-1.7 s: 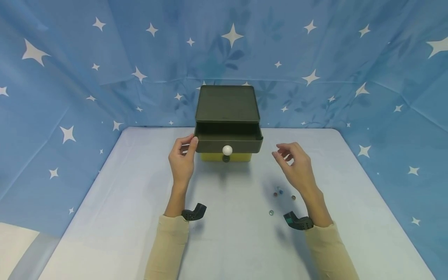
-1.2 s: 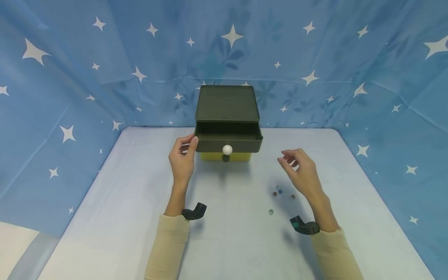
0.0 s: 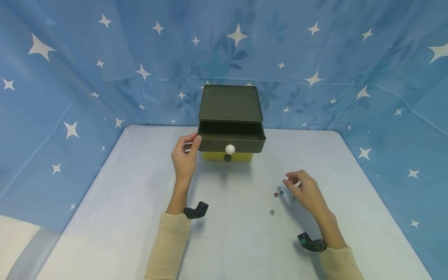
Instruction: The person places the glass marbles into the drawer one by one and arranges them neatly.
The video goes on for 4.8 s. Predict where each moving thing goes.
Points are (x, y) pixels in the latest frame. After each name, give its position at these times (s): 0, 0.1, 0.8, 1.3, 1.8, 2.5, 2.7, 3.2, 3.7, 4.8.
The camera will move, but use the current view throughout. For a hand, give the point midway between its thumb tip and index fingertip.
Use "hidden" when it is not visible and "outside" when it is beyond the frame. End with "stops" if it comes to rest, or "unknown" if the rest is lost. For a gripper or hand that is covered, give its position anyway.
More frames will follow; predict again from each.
blue glass marble: (281, 192) (281, 192) (281, 192) (281, 192) (282, 192) (281, 192) (281, 191) (281, 184) (279, 176) (275, 162)
right hand: (289, 180) (290, 182) (290, 188) (288, 191) (286, 193) (286, 193) (286, 193) (286, 187) (284, 178) (280, 164)

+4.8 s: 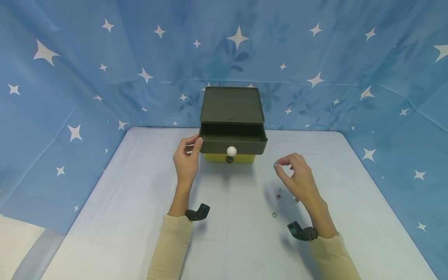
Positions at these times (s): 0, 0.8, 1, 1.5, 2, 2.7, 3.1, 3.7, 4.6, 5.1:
blue glass marble: (277, 163) (270, 146) (269, 142) (265, 139) (264, 138) hidden hidden hidden hidden hidden
right hand: (281, 165) (275, 148) (274, 144) (270, 141) (269, 141) (269, 141) (270, 142) (274, 143) (280, 152) (283, 157)

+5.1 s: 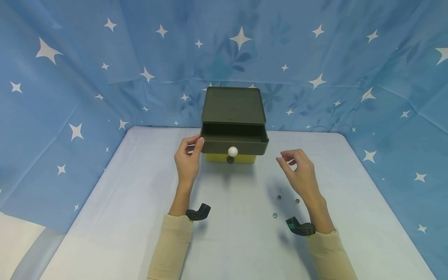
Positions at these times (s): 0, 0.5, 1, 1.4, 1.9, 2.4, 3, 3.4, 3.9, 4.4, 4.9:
right hand: (284, 157) (285, 161) (285, 166) (285, 170) (286, 174) (285, 178) (285, 185) (286, 188) stops

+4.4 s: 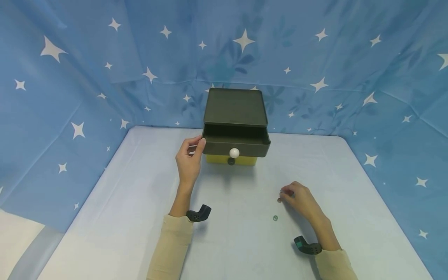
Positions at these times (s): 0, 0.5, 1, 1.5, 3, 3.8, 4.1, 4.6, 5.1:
pale clear glass marble: (282, 192) (282, 190) (282, 187) (281, 183) (279, 169) (273, 157) (271, 149) (269, 143) (268, 142)
right hand: (286, 195) (286, 193) (287, 189) (285, 185) (283, 172) (277, 159) (275, 151) (273, 144) (272, 145)

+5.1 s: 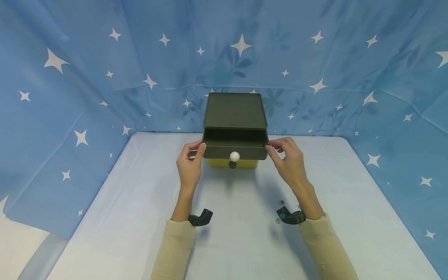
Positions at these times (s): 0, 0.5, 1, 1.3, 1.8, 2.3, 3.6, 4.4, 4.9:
right hand: (271, 147) (272, 146) (271, 146) (272, 146) (275, 149) (276, 151) (287, 169) (288, 184) (289, 193)

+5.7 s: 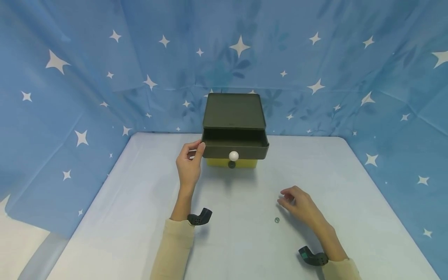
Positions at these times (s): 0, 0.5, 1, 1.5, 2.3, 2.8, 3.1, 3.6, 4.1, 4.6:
reddish-brown glass marble: (281, 201) (280, 202) (280, 202) (280, 202) (279, 191) (279, 184) (275, 177) (274, 165) (270, 153) (270, 144)
right hand: (284, 198) (283, 204) (284, 204) (284, 203) (285, 192) (284, 185) (280, 178) (277, 167) (275, 154) (274, 147)

